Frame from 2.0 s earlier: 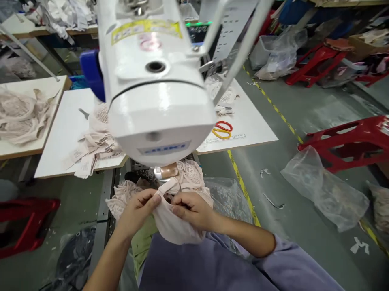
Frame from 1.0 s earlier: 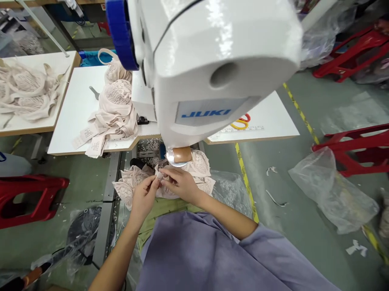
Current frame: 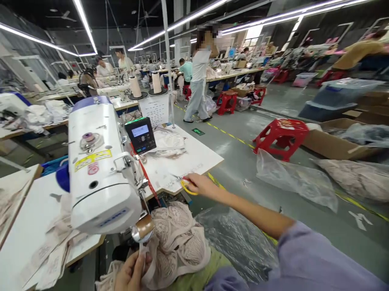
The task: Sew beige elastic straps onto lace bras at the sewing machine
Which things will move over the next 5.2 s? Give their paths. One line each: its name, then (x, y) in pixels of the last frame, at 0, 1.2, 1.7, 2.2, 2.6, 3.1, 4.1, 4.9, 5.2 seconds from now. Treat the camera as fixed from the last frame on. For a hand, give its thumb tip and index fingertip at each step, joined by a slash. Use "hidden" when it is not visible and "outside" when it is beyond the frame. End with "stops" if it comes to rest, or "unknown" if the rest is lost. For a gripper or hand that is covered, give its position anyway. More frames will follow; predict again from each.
red and yellow scissors: (185, 184) (178, 263) (173, 264) (191, 204) (181, 172) stops
beige lace bra: hidden (158, 244) (160, 239) (166, 253) (167, 260) (171, 253) (159, 232) (157, 231) (155, 231)
right hand: (187, 187)/(185, 183) (179, 274)/(170, 254) (171, 269)/(164, 254) (185, 208)/(184, 201) (174, 230)/(169, 225) (157, 226)/(160, 227) (143, 206)/(146, 206) stops

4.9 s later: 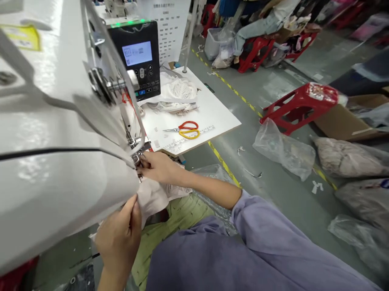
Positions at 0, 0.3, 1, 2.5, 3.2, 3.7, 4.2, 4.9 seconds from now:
beige lace bra: (155, 196) (153, 196) (160, 190) (167, 209) (169, 213) (170, 217) (169, 204) (178, 204)
left hand: (136, 203)/(134, 194) (133, 205)/(134, 195) (144, 203)/(145, 195) (153, 232)/(155, 225) (153, 254)/(159, 260) (152, 231)/(154, 231) unknown
right hand: (138, 169)/(139, 167) (138, 168)/(139, 168) (141, 165)/(144, 166) (176, 252)/(168, 248) (183, 266)/(176, 263) (187, 220)/(175, 199) (192, 209)/(189, 205) (144, 110)/(140, 110)

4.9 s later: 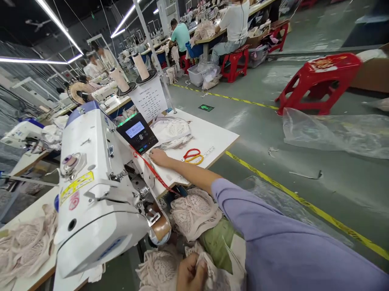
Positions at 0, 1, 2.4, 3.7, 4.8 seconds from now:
beige lace bra: (201, 238) (196, 254) (191, 279) (198, 273) (193, 264)
beige elastic strap: hidden (160, 164) (185, 254) (193, 254) (178, 247)
left hand: (203, 260)/(205, 274) (178, 248)/(181, 265) (176, 262)/(175, 287) (181, 260)/(179, 283) (184, 263)/(186, 256)
right hand: (152, 158)/(151, 158) (159, 149)/(162, 154) (181, 257)/(181, 255) (186, 236)/(197, 257) (176, 256)/(175, 259)

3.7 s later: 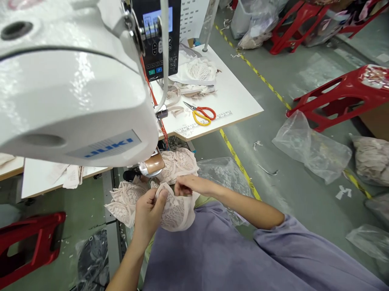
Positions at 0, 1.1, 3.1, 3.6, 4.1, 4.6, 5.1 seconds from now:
beige lace bra: (176, 202) (179, 195) (171, 197) (171, 186) (169, 179) (167, 175) (167, 175)
beige elastic strap: (176, 189) (167, 180) hidden hidden hidden hidden hidden
left hand: (164, 190)/(156, 205) (169, 193)/(170, 189) (150, 169)/(152, 162) (150, 169)/(151, 162) (150, 171)/(152, 163) (148, 175)/(150, 169) (153, 177)/(154, 169)
right hand: (175, 175)/(176, 192) (168, 185)/(163, 188) unknown

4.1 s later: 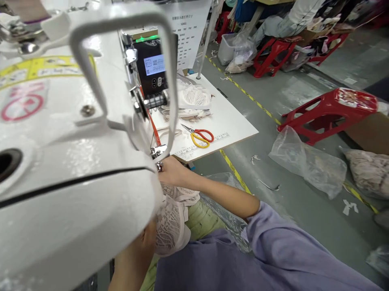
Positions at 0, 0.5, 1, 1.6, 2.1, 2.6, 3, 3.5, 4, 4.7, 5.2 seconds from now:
beige lace bra: (172, 218) (170, 212) (170, 212) (177, 209) (178, 208) (178, 206) (175, 207) (165, 212) (164, 213) (183, 223) (178, 239)
beige elastic strap: hidden hidden hidden hidden hidden hidden hidden hidden hidden (160, 195) (127, 231)
left hand: (151, 209)/(153, 197) (149, 214)/(151, 204) (154, 216)/(155, 204) (169, 214)/(156, 196) (168, 212)/(161, 191) (167, 209)/(159, 191) (160, 212)/(149, 195) (129, 207)/(137, 197) (121, 214)/(128, 203) (135, 227)/(144, 217) (100, 242)/(113, 246)

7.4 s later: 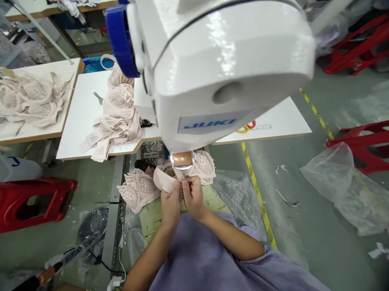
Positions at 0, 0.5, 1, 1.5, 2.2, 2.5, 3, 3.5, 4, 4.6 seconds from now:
beige lace bra: (182, 175) (187, 175) (184, 175) (186, 171) (188, 173) (187, 173) (188, 172) (195, 172) (195, 170) (192, 168)
beige elastic strap: (180, 175) (185, 196) (184, 176) (187, 175) (191, 177) (193, 182) (207, 179) (198, 179) (205, 178) (203, 175)
left hand: (177, 181)/(179, 178) (183, 197)/(182, 205) (177, 180)/(179, 181) (184, 181)/(183, 174) (189, 188)/(187, 178) (192, 186)/(190, 179) (190, 184)/(190, 181) (199, 186)/(198, 178) (197, 183)/(194, 182) (195, 178)/(191, 176)
right hand: (183, 182)/(183, 183) (186, 202)/(184, 191) (200, 180)/(195, 181) (190, 181)/(185, 180) (194, 186)/(191, 187) (193, 185)/(194, 188) (205, 181)/(202, 177) (205, 184)/(203, 182) (202, 184)/(200, 186) (199, 180)/(196, 181)

